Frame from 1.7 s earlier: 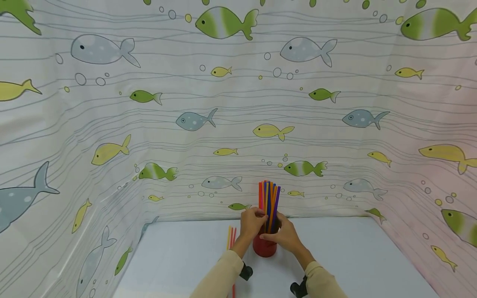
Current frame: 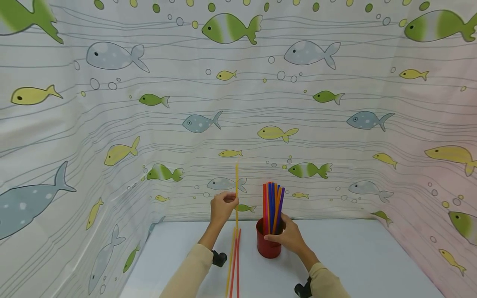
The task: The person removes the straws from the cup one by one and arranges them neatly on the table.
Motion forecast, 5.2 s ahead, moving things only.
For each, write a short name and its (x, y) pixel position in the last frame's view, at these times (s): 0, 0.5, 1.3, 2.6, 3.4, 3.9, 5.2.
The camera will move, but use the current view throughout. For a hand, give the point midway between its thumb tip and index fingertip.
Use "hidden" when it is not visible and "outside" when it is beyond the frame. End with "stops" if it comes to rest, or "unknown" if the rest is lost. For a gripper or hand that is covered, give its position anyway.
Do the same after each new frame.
yellow straw: (237, 199) (228, 218) (223, 245) (226, 262) (231, 245) stops
left hand: (233, 198) (224, 216) (220, 238) (224, 254) (228, 242) (245, 221) (267, 219)

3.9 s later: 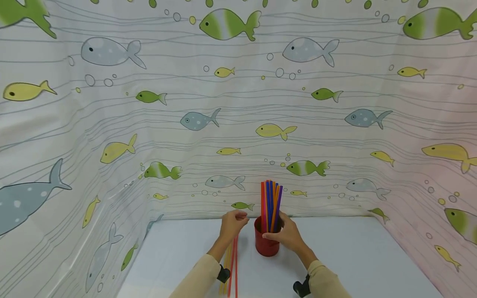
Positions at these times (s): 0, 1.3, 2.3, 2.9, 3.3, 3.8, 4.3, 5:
yellow straw: hidden hidden (268, 204) (264, 201) (260, 199) (254, 196) (246, 191) (227, 221)
left hand: (243, 218) (265, 217) (264, 213) (259, 211) (259, 209) (254, 199) (245, 193) (225, 219)

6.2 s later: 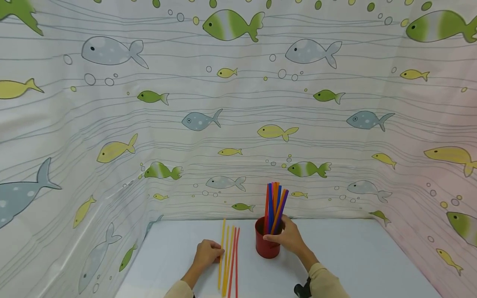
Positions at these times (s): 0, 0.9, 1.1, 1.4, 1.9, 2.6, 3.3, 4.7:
left hand: (218, 252) (222, 256) (223, 249) (240, 230) (263, 221) (264, 220) (262, 216) (262, 215)
right hand: (265, 227) (265, 226) (266, 226) (265, 227) (270, 216) (282, 211) stops

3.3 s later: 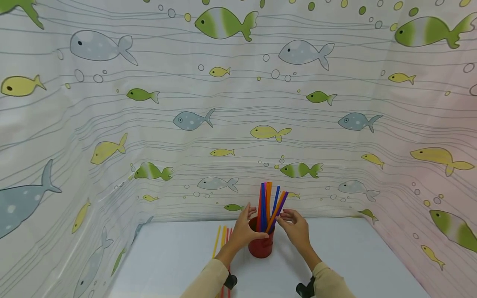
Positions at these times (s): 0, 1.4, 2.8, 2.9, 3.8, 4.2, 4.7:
purple straw: (275, 218) (276, 215) (289, 201) (292, 198) (300, 219) (296, 235) (294, 248)
right hand: (276, 215) (273, 215) (286, 198) (289, 194) (297, 206) (291, 221) (288, 233)

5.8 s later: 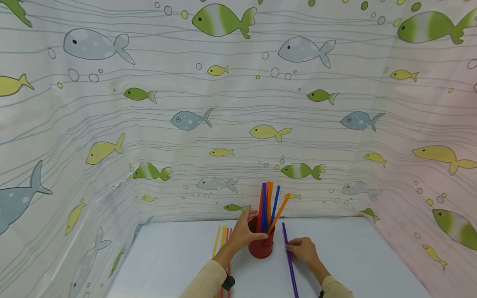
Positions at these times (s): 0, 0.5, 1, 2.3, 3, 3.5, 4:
right hand: (284, 248) (284, 249) (283, 251) (276, 219) (272, 220) (273, 218) (273, 216)

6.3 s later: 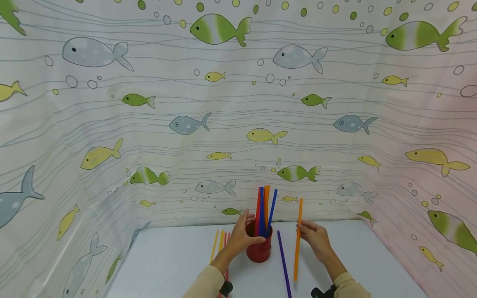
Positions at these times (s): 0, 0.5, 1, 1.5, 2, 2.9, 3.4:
orange straw: (298, 239) (295, 254) (294, 262) (291, 264) (291, 266) (287, 266) (286, 266)
right hand: (294, 224) (290, 239) (287, 248) (284, 250) (284, 252) (283, 253) (283, 238)

